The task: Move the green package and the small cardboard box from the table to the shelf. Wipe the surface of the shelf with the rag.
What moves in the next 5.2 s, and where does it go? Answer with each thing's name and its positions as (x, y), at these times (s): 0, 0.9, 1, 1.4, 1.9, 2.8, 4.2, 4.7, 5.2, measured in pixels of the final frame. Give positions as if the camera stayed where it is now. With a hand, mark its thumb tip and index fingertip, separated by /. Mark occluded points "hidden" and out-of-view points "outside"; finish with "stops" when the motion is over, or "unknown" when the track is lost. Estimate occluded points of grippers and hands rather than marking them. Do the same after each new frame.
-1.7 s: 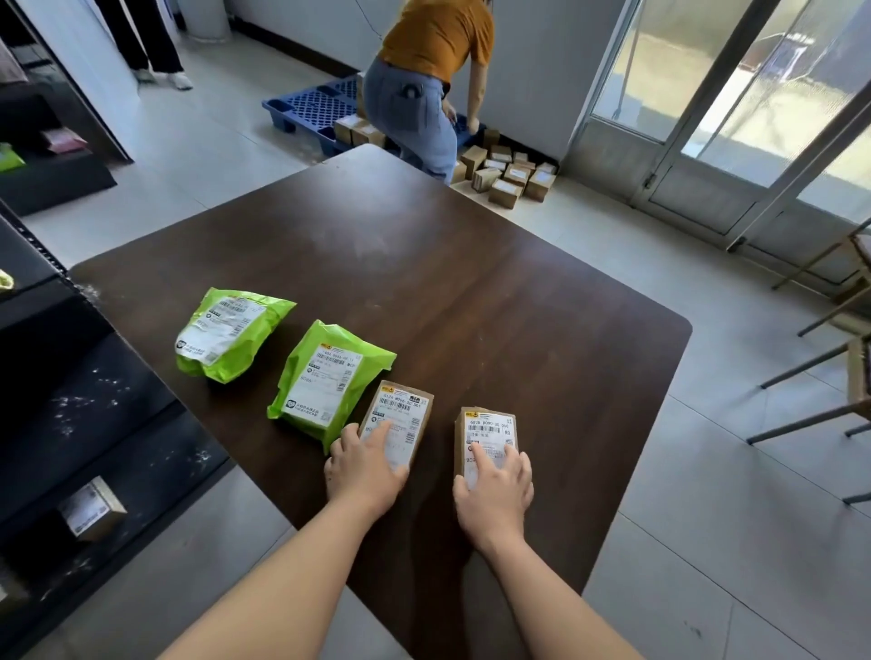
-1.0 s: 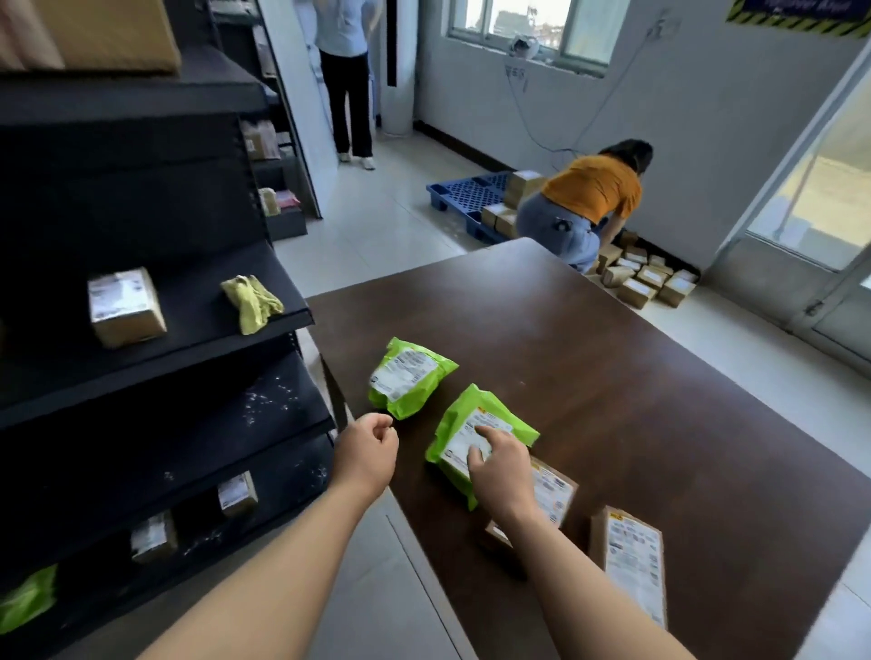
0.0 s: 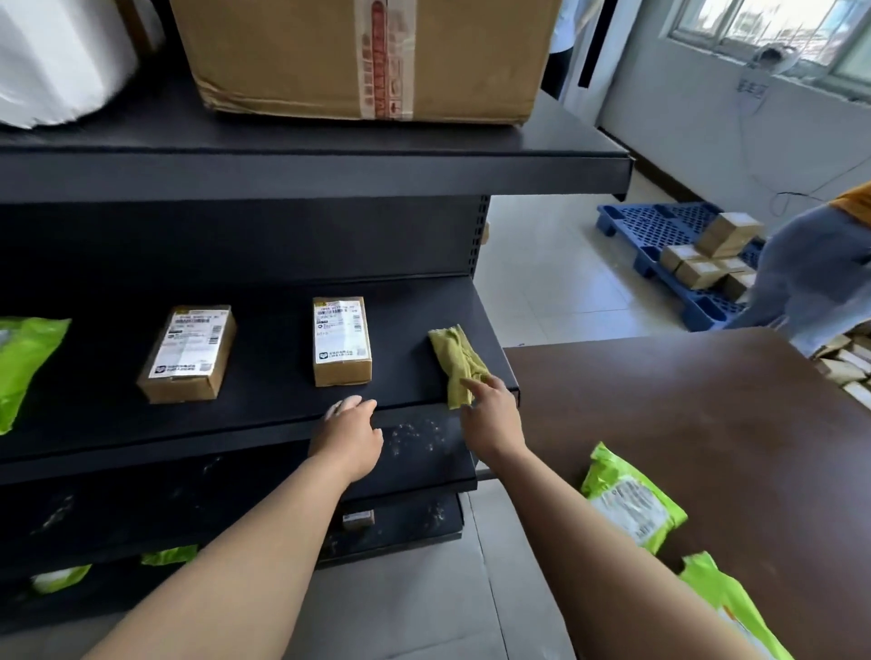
yellow rag: (459, 362) (451, 398) (447, 405) (314, 465) outside outside outside outside outside
left hand: (374, 422)/(370, 395) (362, 422)/(357, 402) (351, 427)/(348, 407) (264, 526)/(246, 477) outside outside outside outside outside
right hand: (466, 408)/(462, 379) (468, 418)/(451, 407) (460, 413)/(441, 408) (314, 445)/(300, 431) outside outside outside outside outside

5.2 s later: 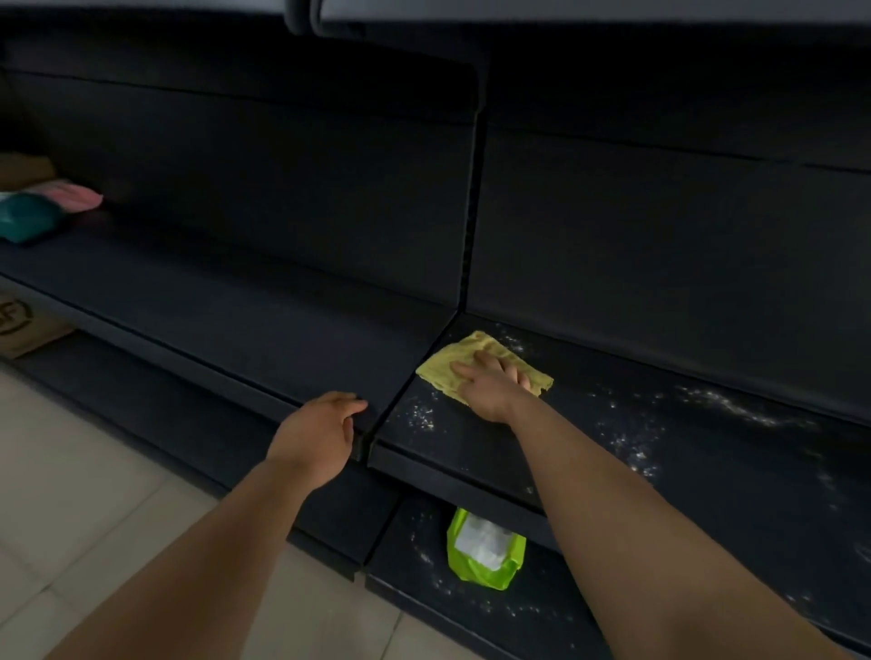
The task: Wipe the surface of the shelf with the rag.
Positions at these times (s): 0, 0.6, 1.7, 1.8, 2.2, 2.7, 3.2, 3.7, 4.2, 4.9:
yellow rag: (476, 367) (411, 407) (465, 408) (456, 397) (463, 347) (498, 333) (583, 364) (523, 400) (577, 422) (713, 499)
left hand: (345, 408)/(363, 390) (324, 409)/(351, 389) (364, 404)/(371, 377) (368, 399)/(376, 371) (411, 370)/(408, 360) (429, 375)/(415, 352) (427, 379)/(418, 352) (426, 416)/(425, 389) (428, 431)/(435, 397) (521, 455)/(510, 431)
right hand: (468, 388)/(448, 362) (390, 432)/(378, 418) (437, 429)/(422, 408) (431, 416)/(416, 396) (450, 364)/(424, 342) (478, 346)/(477, 318) (564, 381)/(586, 361) (506, 394)/(512, 380) (572, 438)/(574, 408) (702, 513)/(680, 455)

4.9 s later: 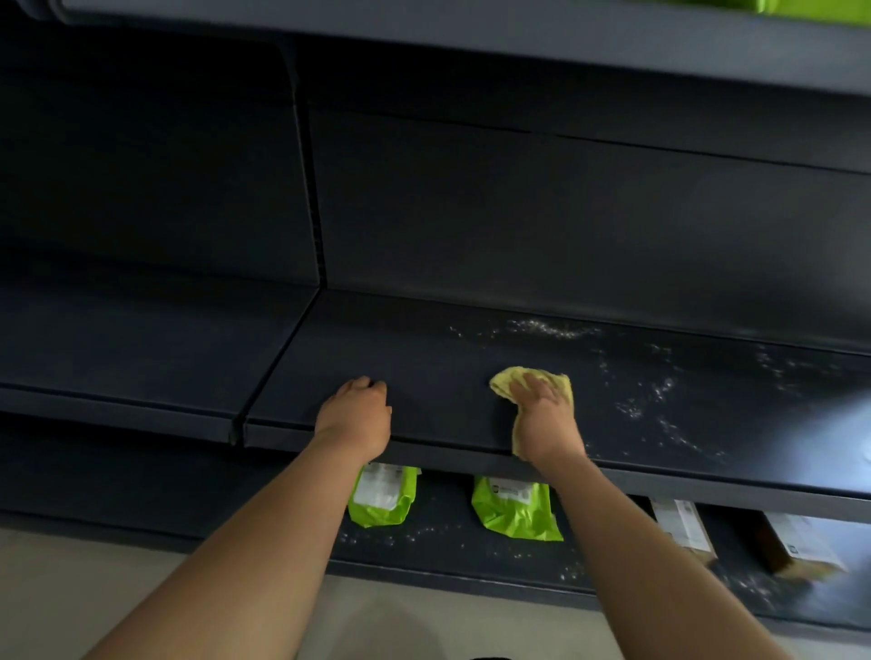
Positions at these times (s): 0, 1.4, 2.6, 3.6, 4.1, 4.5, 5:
yellow rag: (535, 397) (439, 318) (617, 400) (696, 419) (537, 354) (696, 380) (560, 339)
left hand: (387, 400)/(379, 383) (403, 347)/(393, 332) (493, 398)/(477, 372) (505, 395)/(478, 379) (502, 382)/(487, 364) (504, 384)/(495, 359) (518, 369)/(516, 340)
right hand: (528, 409)/(512, 371) (437, 336)/(417, 302) (591, 425)/(588, 378) (683, 444)/(661, 396) (536, 373)/(511, 333) (662, 403)/(655, 360) (553, 349)/(529, 324)

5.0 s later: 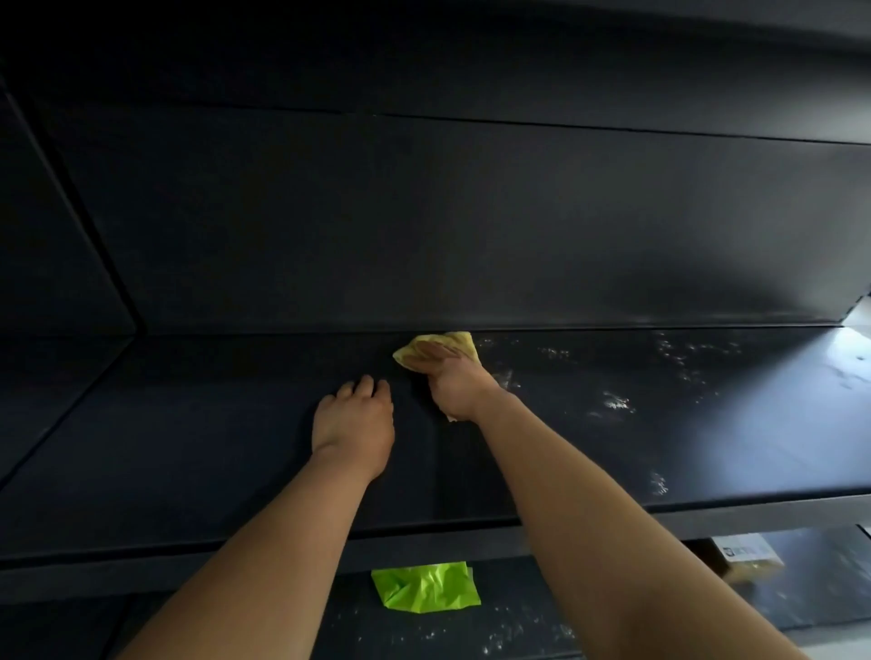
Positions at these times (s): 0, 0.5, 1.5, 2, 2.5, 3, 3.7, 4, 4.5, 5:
yellow rag: (440, 358) (486, 339) (580, 410) (530, 426) (787, 448) (601, 391) (593, 375) (672, 361) (566, 337) (650, 362)
left hand: (385, 405)/(383, 369) (393, 402)/(394, 358) (418, 432)/(393, 402) (435, 443)/(452, 405) (526, 448)/(519, 408) (550, 430)/(519, 406) (551, 416)/(533, 386) (546, 404)/(531, 377) (543, 394)/(533, 369) (565, 409)/(574, 367)
right hand: (432, 372)/(403, 345) (469, 361)/(472, 324) (546, 454)/(543, 389) (513, 461)/(497, 405) (763, 483)/(734, 429) (595, 430)/(579, 383) (593, 402)/(566, 358) (655, 398)/(636, 355) (565, 366)/(544, 322) (640, 392)/(619, 348)

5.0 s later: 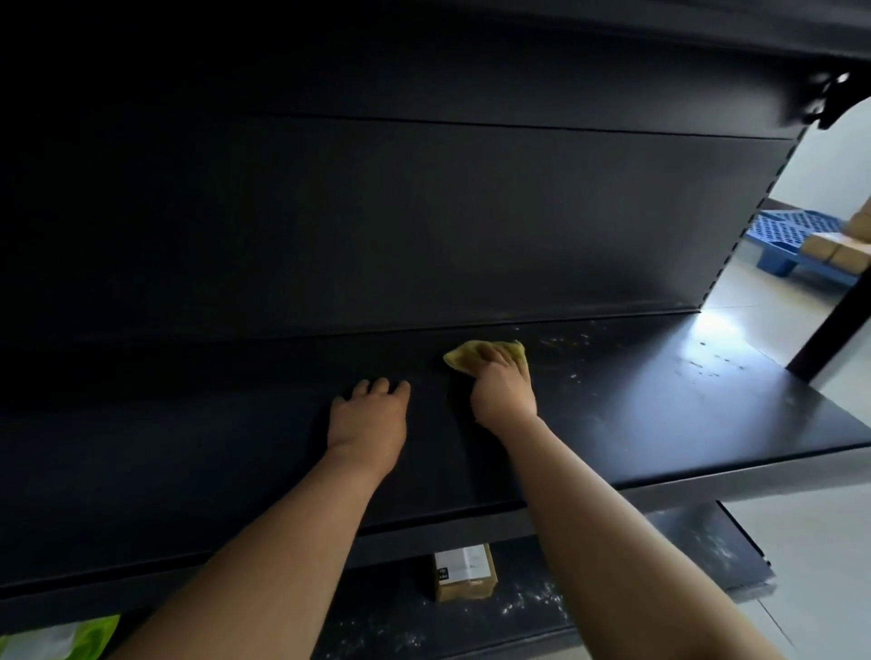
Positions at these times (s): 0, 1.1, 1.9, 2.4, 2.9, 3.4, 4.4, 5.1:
yellow rag: (490, 361) (566, 370) (551, 327) (649, 359) (765, 405) (655, 377) (837, 398) (713, 344)
left hand: (385, 415)/(403, 370) (489, 403)/(483, 380) (497, 387)/(497, 354) (494, 407)/(506, 355) (598, 405)/(579, 378) (594, 403)/(588, 373) (650, 404)/(629, 376) (611, 375)/(593, 360)
right hand: (478, 391)/(462, 348) (562, 406)/(545, 364) (546, 360)/(539, 314) (632, 393)/(615, 355) (736, 426)/(727, 391) (647, 414)/(628, 367) (826, 419)/(797, 389) (697, 366)/(680, 339)

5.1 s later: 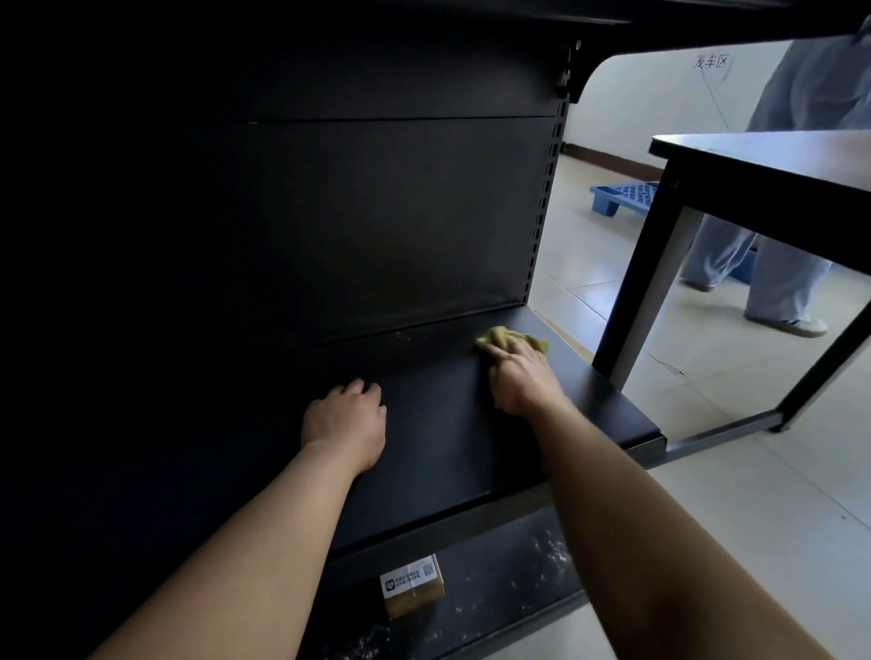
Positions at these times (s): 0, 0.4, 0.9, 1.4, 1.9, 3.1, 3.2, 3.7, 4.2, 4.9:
yellow rag: (510, 343) (559, 342) (400, 344) (475, 313) (541, 320) (528, 425) (531, 417) (500, 349) (379, 379) (606, 409)
left hand: (381, 400)/(375, 381) (381, 401)/(375, 375) (368, 387)/(362, 372) (390, 379)/(385, 355) (383, 389)/(383, 353) (369, 449)/(360, 418) (370, 449)/(362, 417) (309, 449)/(301, 413) (302, 450)/(294, 414) (468, 455)/(468, 435)
right hand: (494, 369)/(482, 340) (556, 370)/(544, 340) (405, 365)/(370, 345) (468, 331)/(451, 310) (539, 333)/(533, 317) (480, 456)/(494, 418) (493, 447)/(502, 410) (469, 367)/(473, 343) (362, 409)/(347, 377) (591, 434)/(579, 396)

